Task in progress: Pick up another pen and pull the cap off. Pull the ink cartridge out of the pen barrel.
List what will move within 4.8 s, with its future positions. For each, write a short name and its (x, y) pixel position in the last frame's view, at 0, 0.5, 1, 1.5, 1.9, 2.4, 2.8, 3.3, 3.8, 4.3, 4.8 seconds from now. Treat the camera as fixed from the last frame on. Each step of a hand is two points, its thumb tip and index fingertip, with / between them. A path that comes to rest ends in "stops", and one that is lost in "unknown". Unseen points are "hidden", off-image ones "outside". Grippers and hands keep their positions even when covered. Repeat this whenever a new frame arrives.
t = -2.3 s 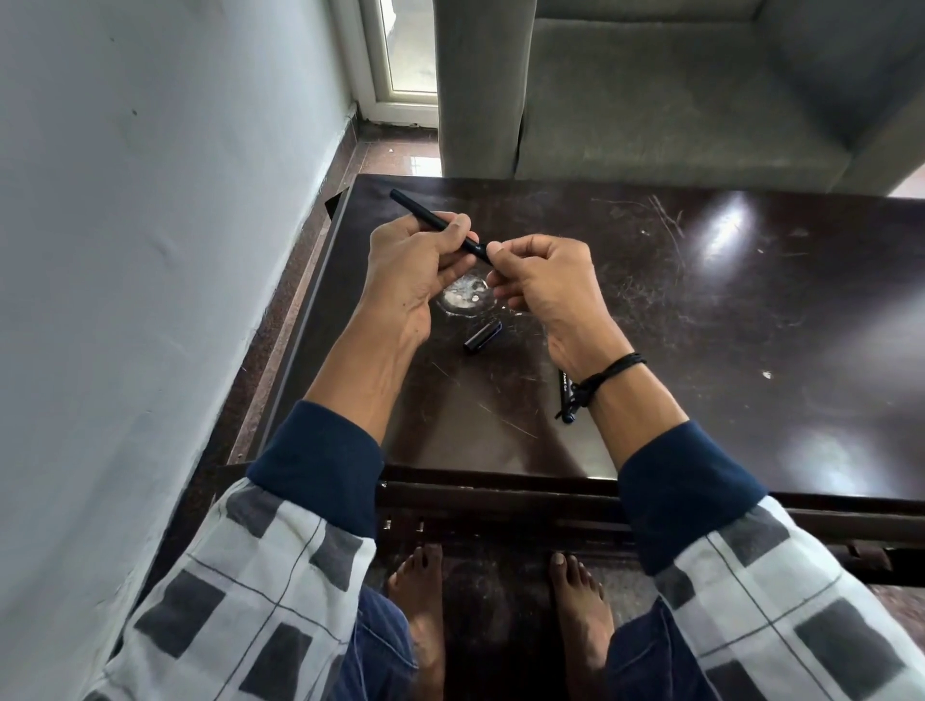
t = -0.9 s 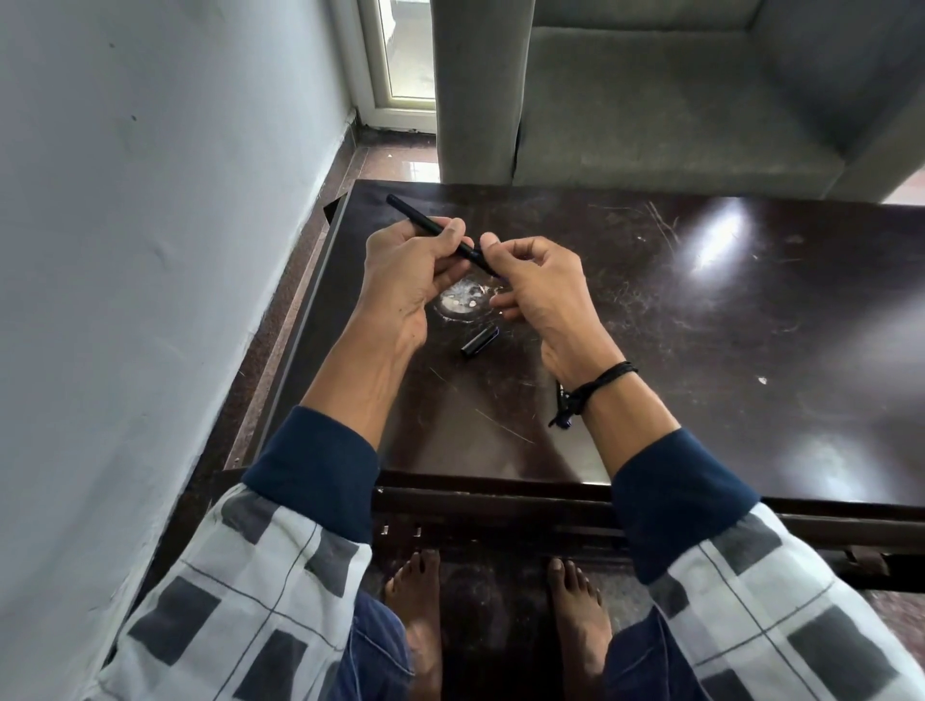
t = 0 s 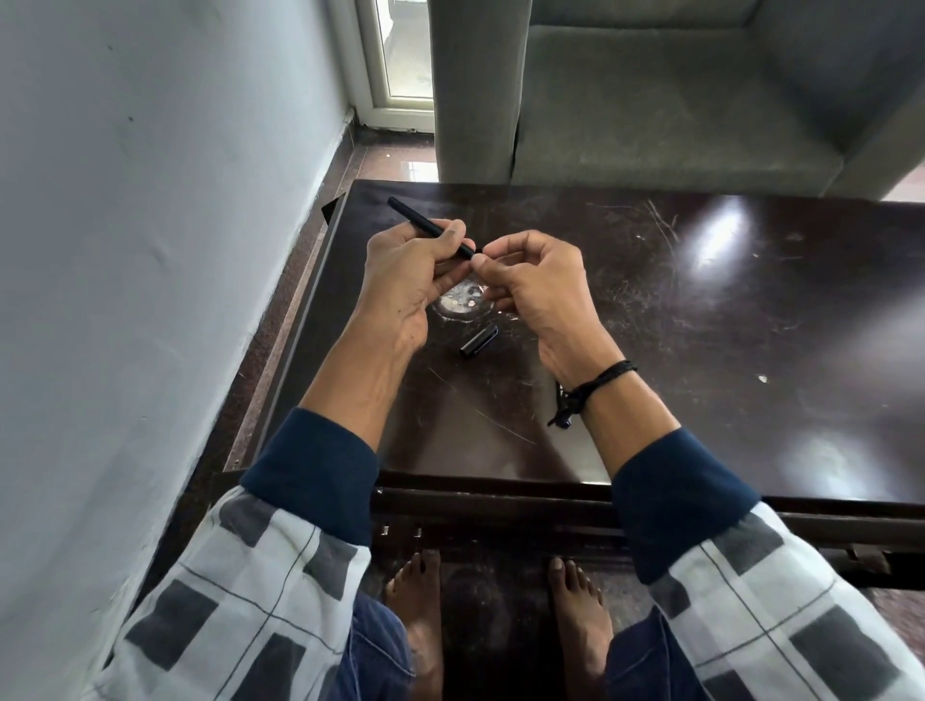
black pen barrel: (429, 227) (427, 226) (428, 226) (427, 226) (404, 221) (360, 214) (367, 214) (373, 215) (376, 215) (380, 217) (395, 219)
black pen grip with blue tip: (476, 257) hidden hidden hidden hidden (512, 253) hidden hidden hidden (494, 336) (494, 336)
blue ink cartridge: hidden hidden hidden (474, 261) (467, 251) (436, 231) (439, 230) (446, 233) (448, 234) (451, 238) (462, 245)
left hand: (460, 234)/(460, 233) (460, 235)/(460, 235) (457, 233)/(458, 233) (457, 232)/(458, 231) (436, 226)/(438, 222) (397, 212)/(396, 207) (404, 210)/(403, 206) (410, 213)/(409, 209) (413, 213)/(411, 208) (418, 216)/(415, 210) (430, 218)/(428, 220)
right hand: (476, 260)/(486, 260) (471, 251)/(486, 256) (474, 261)/(490, 253) (481, 257)/(482, 267) (487, 263)/(484, 259) (506, 268)/(516, 258) (503, 328)/(485, 323) (492, 335)/(477, 331) (502, 331)/(486, 328) (519, 305)/(506, 296) (486, 262)/(481, 250)

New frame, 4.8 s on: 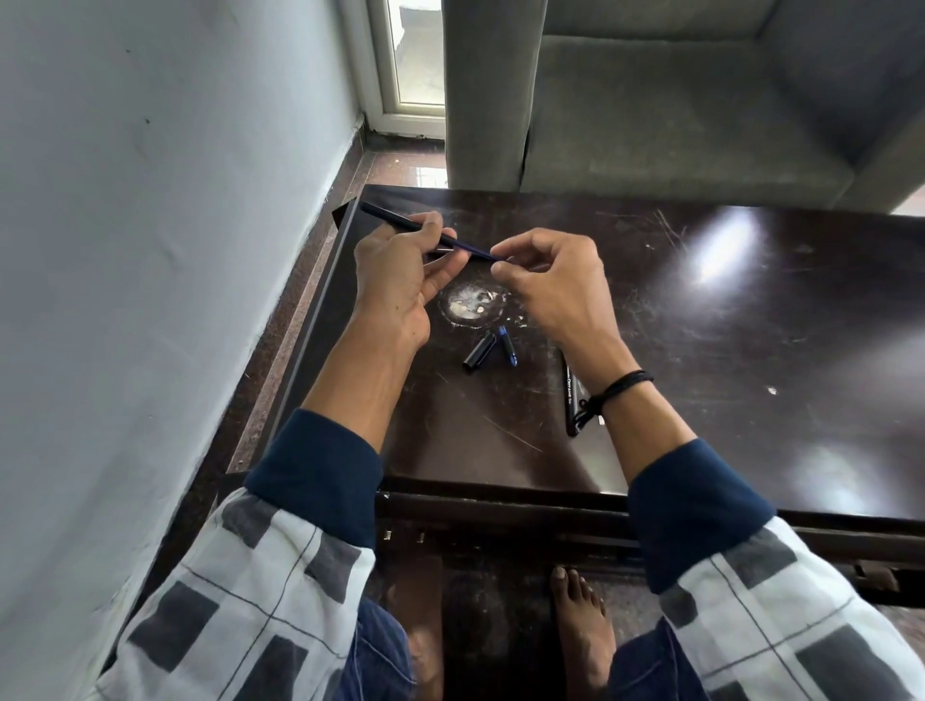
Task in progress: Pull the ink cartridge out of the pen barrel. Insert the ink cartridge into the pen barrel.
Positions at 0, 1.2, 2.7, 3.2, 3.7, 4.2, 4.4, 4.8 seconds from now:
black pen barrel: (408, 224) (398, 223) (360, 214) (344, 218) (354, 218) (360, 216) (370, 210) (391, 221)
blue ink cartridge: (477, 252) (601, 235) (561, 370) stops
blue ink cartridge: hidden hidden (388, 362) (387, 362) (419, 369) (404, 361) (438, 278) (457, 262)
left hand: (442, 224)/(440, 225) (431, 216)/(429, 223) (392, 208)/(391, 213) (380, 213)/(379, 216) (388, 212)/(386, 214) (392, 213)/(391, 212) (403, 208)/(401, 208) (426, 225)/(423, 223)
right hand: (497, 268)/(493, 257) (613, 193)/(604, 213) (502, 320)/(513, 322) (405, 385)/(368, 364) (421, 375)/(394, 371) (412, 354)/(399, 351) (453, 285)/(445, 278) (474, 268)/(465, 263)

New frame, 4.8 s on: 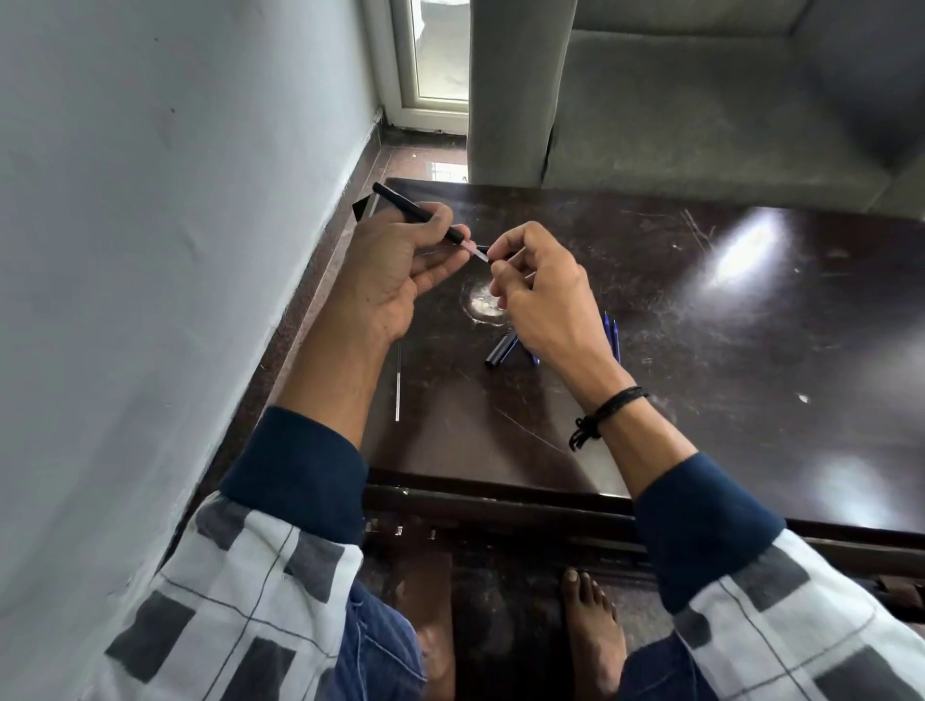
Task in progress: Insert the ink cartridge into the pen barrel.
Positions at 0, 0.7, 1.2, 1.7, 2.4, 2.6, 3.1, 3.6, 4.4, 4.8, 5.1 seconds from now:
black pen barrel: (419, 214) (410, 214) (413, 214) (439, 223) (418, 214) stops
left hand: (455, 219)/(451, 217) (444, 225)/(442, 218) (447, 224)/(445, 219) (472, 236)/(470, 233) (447, 219)/(447, 218) stops
right hand: (502, 264)/(493, 259) (498, 276)/(498, 269) (496, 273)/(500, 268) (489, 277)/(492, 271) (480, 311)/(485, 305) (480, 325)/(482, 314) (474, 351)/(479, 340) (465, 354)/(468, 335) (466, 364)/(468, 337) (489, 363)/(474, 349) (502, 361)/(479, 359)

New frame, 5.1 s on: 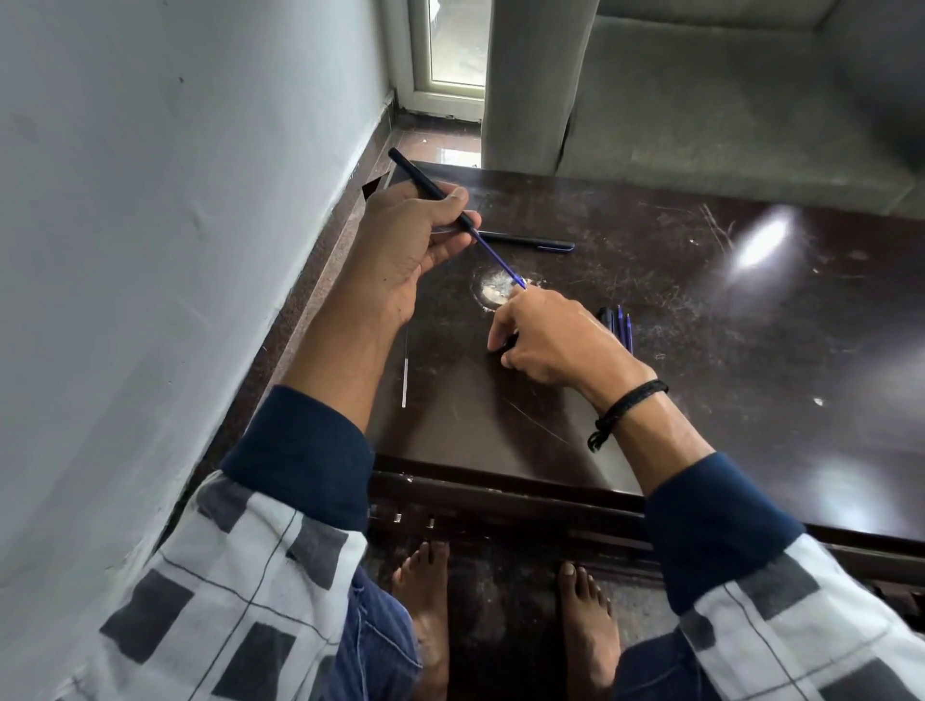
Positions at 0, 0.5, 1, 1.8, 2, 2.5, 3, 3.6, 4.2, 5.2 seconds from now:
black pen grip with blue tip: hidden hidden hidden hidden hidden hidden (578, 373) (576, 351) (590, 385) (547, 317)
right hand: (512, 350)/(489, 347) (523, 347)/(496, 342) (522, 350)/(498, 342) (546, 343)/(523, 315) (548, 342)/(520, 325) (581, 327)/(565, 312) (573, 331)/(548, 324) (571, 328)/(548, 318) (579, 363)/(567, 367) (534, 301)/(548, 265)

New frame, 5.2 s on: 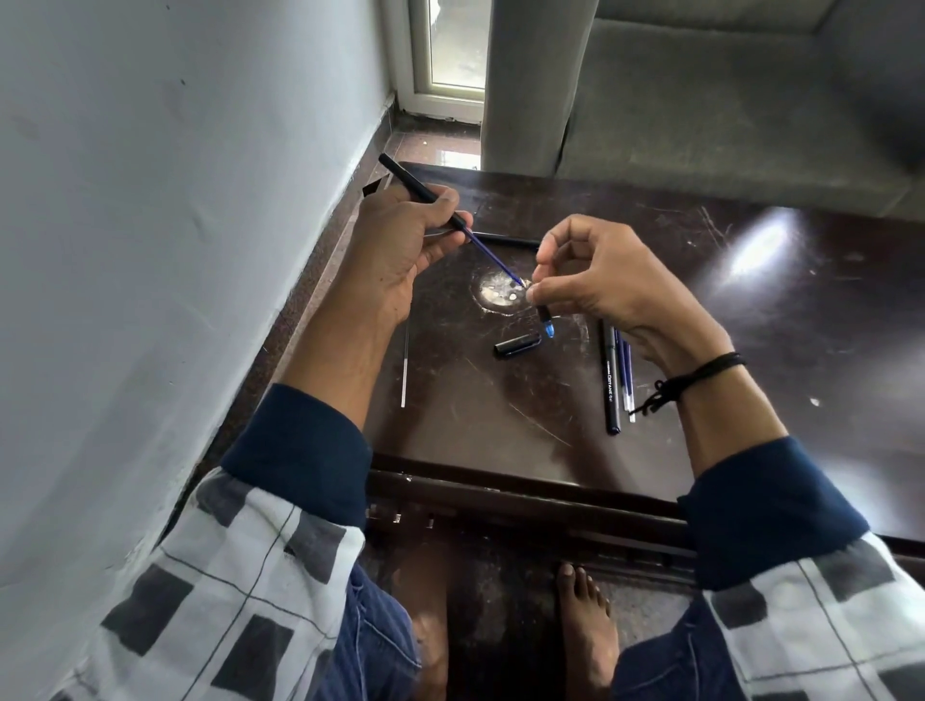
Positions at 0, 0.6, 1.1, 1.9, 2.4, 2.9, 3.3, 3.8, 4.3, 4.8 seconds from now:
black pen barrel: (423, 192) (423, 192) (432, 195) (425, 191) (435, 196) (480, 215) (470, 222) (462, 218) stops
black pen grip with blue tip: (545, 318) (545, 317) (542, 314) (549, 318) (549, 317) (529, 298) (519, 277) (507, 251) stops
left hand: (454, 199)/(453, 199) (453, 199)/(453, 199) (462, 205)/(461, 206) (454, 202)/(454, 202) (464, 208)/(464, 206) (505, 241)/(510, 239) (501, 227)/(501, 234) (496, 219)/(495, 227) stops
right hand: (533, 302)/(546, 267) (523, 308)/(534, 271) (519, 303)/(531, 267) (525, 306)/(531, 275) (519, 303)/(527, 273) (511, 279)/(526, 260) (503, 268)/(516, 254) (511, 257)/(508, 244) (503, 259)/(507, 245) (498, 262)/(514, 247)

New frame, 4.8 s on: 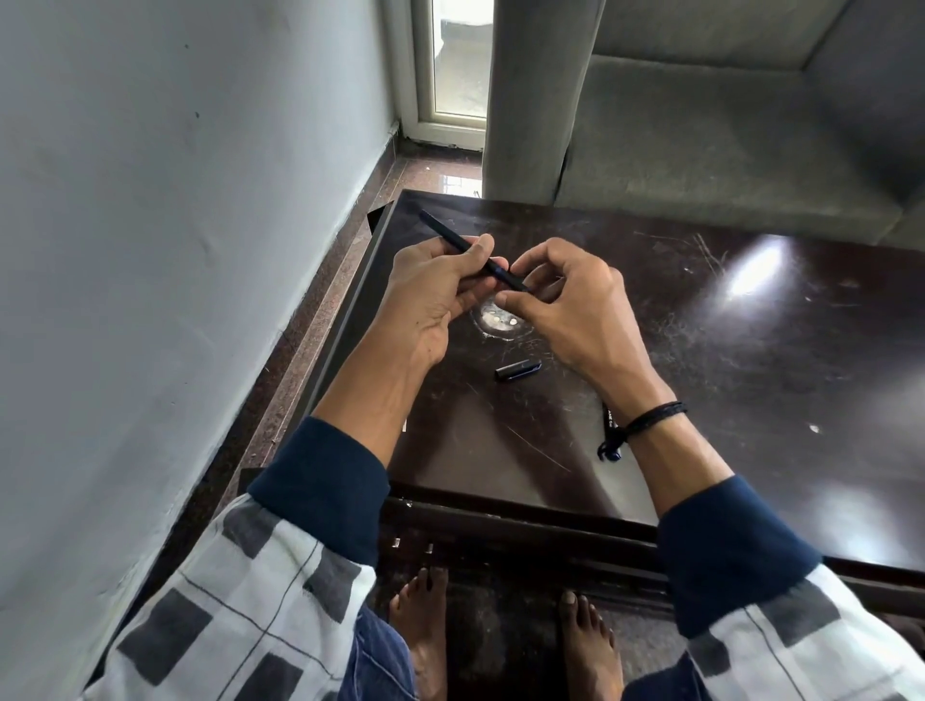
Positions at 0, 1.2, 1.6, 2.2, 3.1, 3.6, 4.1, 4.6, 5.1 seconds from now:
right hand: (499, 290)/(514, 276) (507, 289)/(517, 282) (508, 284)/(517, 286) (499, 276)/(520, 286) (506, 274)/(516, 279) (504, 283)/(525, 281) (515, 267)/(523, 289) (511, 266)/(522, 281) (504, 279)/(521, 283)

